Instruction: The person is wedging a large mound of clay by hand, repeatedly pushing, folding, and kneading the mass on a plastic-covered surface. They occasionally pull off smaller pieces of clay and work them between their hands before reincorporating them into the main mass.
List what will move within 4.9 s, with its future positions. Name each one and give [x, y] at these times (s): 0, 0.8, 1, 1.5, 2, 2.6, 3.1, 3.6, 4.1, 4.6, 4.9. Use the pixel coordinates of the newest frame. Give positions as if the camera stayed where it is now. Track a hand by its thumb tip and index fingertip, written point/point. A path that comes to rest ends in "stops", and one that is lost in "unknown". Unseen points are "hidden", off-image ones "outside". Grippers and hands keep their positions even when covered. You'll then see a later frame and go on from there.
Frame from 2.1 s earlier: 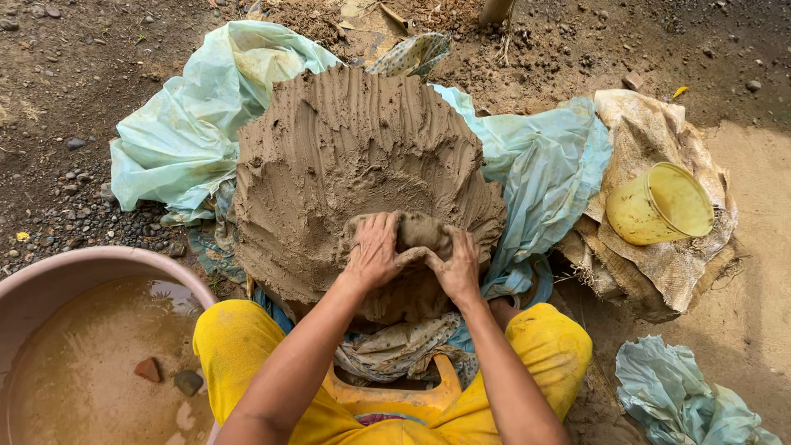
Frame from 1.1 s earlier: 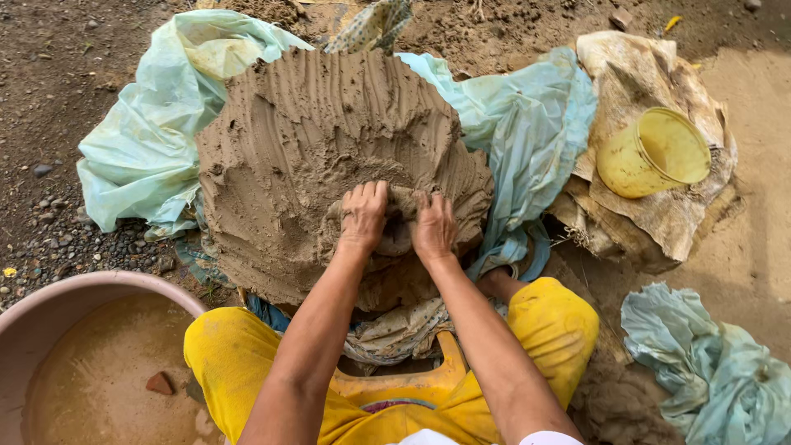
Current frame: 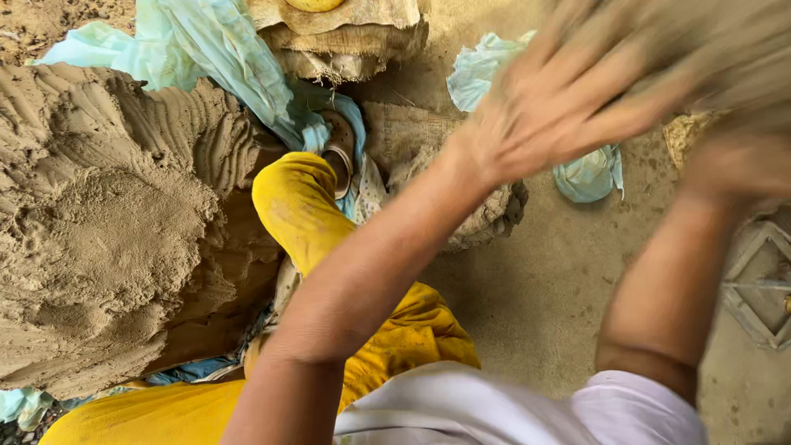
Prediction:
kneaded clay lump: [735, 56] [461, 180] [461, 180] [461, 180] [461, 180] hidden hidden hidden hidden hidden hidden
left hand: [567, 136]/[621, 102] [272, 184]/[238, 140] [123, 231]/[36, 219] [176, 278]/[110, 261] [181, 268]/[115, 251] [188, 271]/[120, 254] [181, 273]/[117, 257] [164, 297]/[127, 279] [108, 298]/[65, 317] [149, 278]/[93, 281] [160, 287]/[110, 291]
right hand: [545, 159]/[553, 125] [531, 203]/[527, 191] [511, 198]/[503, 181] [500, 153]/[477, 139] [502, 148]/[487, 137] [417, 85]/[401, 81] [102, 134]/[53, 96] [178, 279]/[171, 282] [237, 260]/[223, 253] outside outside

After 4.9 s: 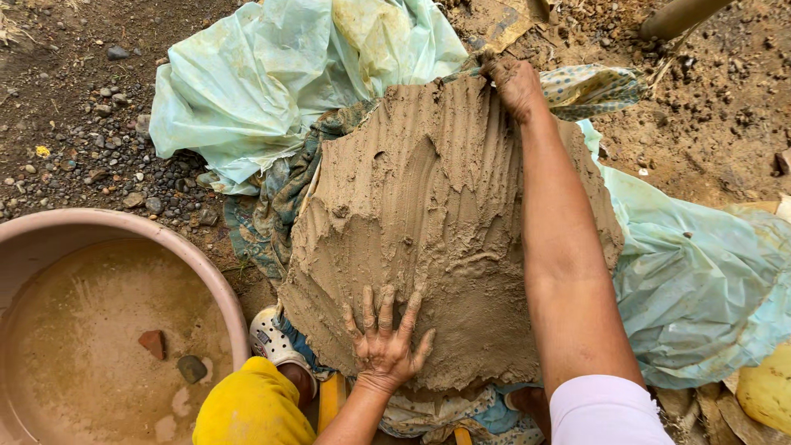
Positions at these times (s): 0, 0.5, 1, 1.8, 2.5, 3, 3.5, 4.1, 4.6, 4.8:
kneaded clay lump: hidden hidden [462, 238] [458, 329] [458, 329] [472, 312] [464, 336] [469, 295] [450, 341] [450, 341]
left hand: [430, 332]/[417, 295] [429, 329]/[419, 293] [431, 319]/[418, 286] [449, 361]/[441, 312] [453, 355]/[442, 306] [448, 350]/[440, 304] [458, 374]/[447, 323] [456, 341]/[445, 296] [456, 349]/[447, 302] [459, 363]/[451, 312]
right hand: [490, 73]/[494, 68] [467, 91]/[489, 100] [452, 230]/[470, 228] [466, 76]/[468, 77] [457, 155]/[466, 162] [517, 274]/[541, 274] [413, 102]/[420, 103] [435, 217]/[439, 206] [460, 184]/[476, 167] [397, 97]/[416, 75]

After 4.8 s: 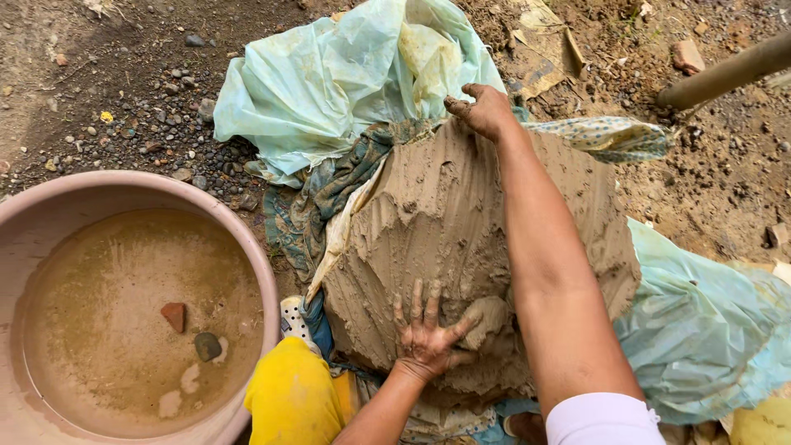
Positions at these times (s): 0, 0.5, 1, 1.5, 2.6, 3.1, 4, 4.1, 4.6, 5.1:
kneaded clay lump: [487, 321] [487, 321] [510, 330] [512, 342] [514, 326] [517, 290] [531, 338] [531, 345] [538, 300] [532, 294]
left hand: [477, 359]/[478, 309] [481, 352]/[480, 302] [471, 330]/[471, 288] [467, 316]/[437, 265] [499, 371]/[479, 292] [476, 311]/[488, 275] [507, 358]/[541, 324] [501, 375]/[535, 311] [493, 284]/[521, 269] [530, 297]/[519, 235]
right hand: [445, 110]/[463, 94] [439, 131]/[453, 124] [517, 244]/[518, 228] [486, 411]/[515, 376] [518, 345]/[551, 313] [528, 312]/[560, 263] [502, 355]/[545, 333] [510, 375]/[553, 349] [531, 304]/[563, 272] [563, 274]/[570, 246]

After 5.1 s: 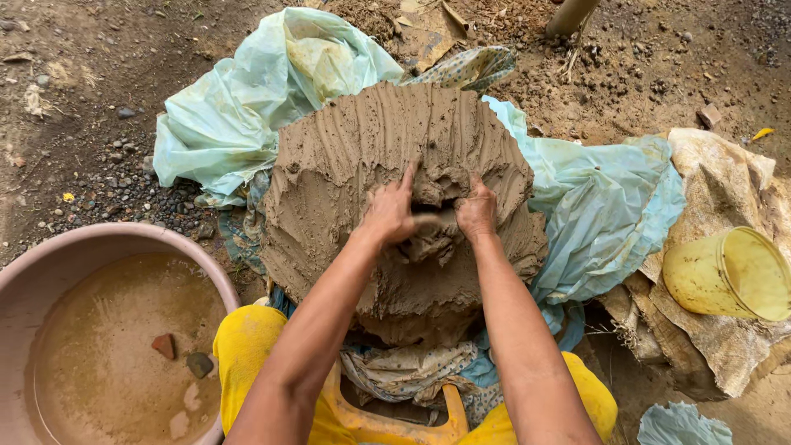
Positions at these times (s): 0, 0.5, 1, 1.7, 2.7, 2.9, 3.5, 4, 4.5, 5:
kneaded clay lump: [433, 213] [417, 217] [428, 210] [425, 208] [425, 203] stops
left hand: [429, 215]/[405, 164] [385, 231]/[379, 192] [425, 222]/[386, 197] [374, 192]/[382, 189] [372, 197]/[377, 187] stops
right hand: [471, 193]/[468, 166] [475, 202]/[479, 165] [480, 196]/[482, 159] [461, 200]/[485, 164] [428, 247]/[479, 206] [427, 238]/[477, 201] [469, 251]/[495, 222] [442, 243]/[448, 222] [396, 356]/[396, 348] [451, 380]/[443, 385]

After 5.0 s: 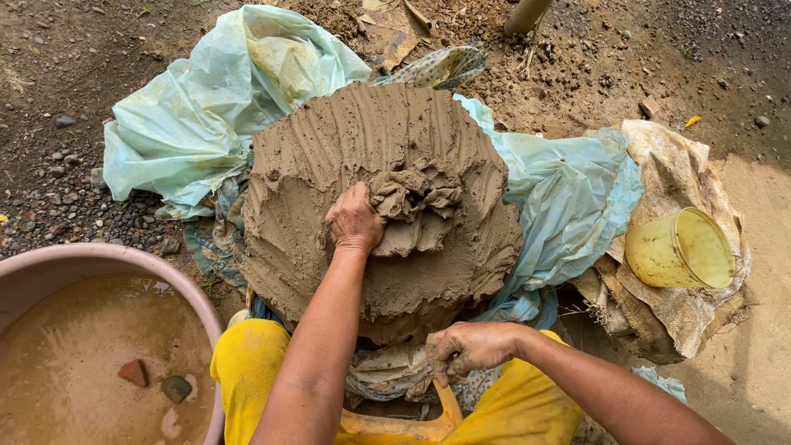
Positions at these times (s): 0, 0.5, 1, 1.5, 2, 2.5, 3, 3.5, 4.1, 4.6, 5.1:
kneaded clay lump: [414, 208] [412, 207] [406, 206] [403, 203] [406, 200] [412, 257] [404, 249] [415, 268] [408, 229] [412, 250] [414, 242]
left hand: [358, 209]/[364, 198] [357, 206]/[363, 193] [357, 207]/[363, 195] [353, 205]/[361, 196] [359, 209]/[363, 200] [390, 262]/[373, 243] [437, 304]/[448, 254] [427, 306]/[383, 231] [376, 220]/[380, 201] [414, 290]/[388, 225] [379, 237]/[394, 209]
right hand: [454, 381]/[446, 387] [506, 184]/[495, 167] [451, 193]/[446, 155] [439, 195]/[454, 162] [427, 177]/[430, 151] [432, 269]/[453, 250] [455, 273]/[455, 252] [412, 298]/[444, 238] [446, 236]/[447, 212] [411, 284]/[455, 236] [430, 263]/[449, 215]

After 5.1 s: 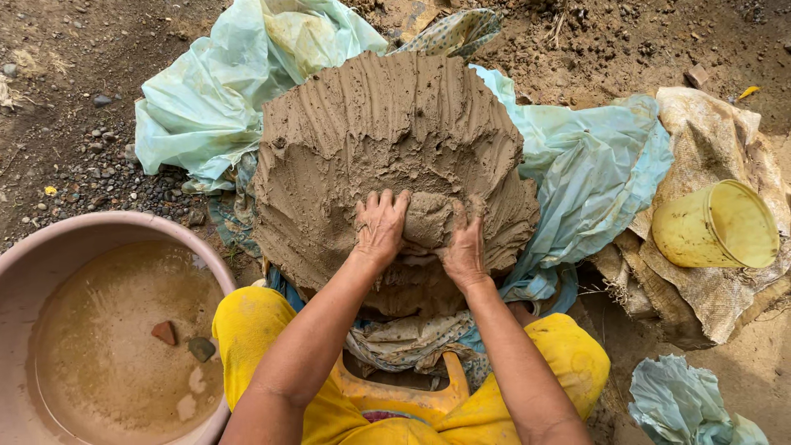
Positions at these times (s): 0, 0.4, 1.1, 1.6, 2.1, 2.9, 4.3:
kneaded clay lump: [425, 221] [428, 206] [425, 245] [432, 205] [425, 232] [436, 200] [413, 222]
left hand: [389, 217]/[404, 188] [391, 188]/[399, 183] [403, 248]/[422, 214] [403, 190]/[410, 176] [424, 250]/[403, 194] [401, 179]/[405, 180] [399, 257]/[378, 228]
right hand: [443, 244]/[461, 194] [463, 199]/[455, 190] [441, 264]/[461, 226] [471, 205]/[470, 174] [431, 259]/[462, 219] [474, 209]/[480, 172] [453, 245]/[457, 224]

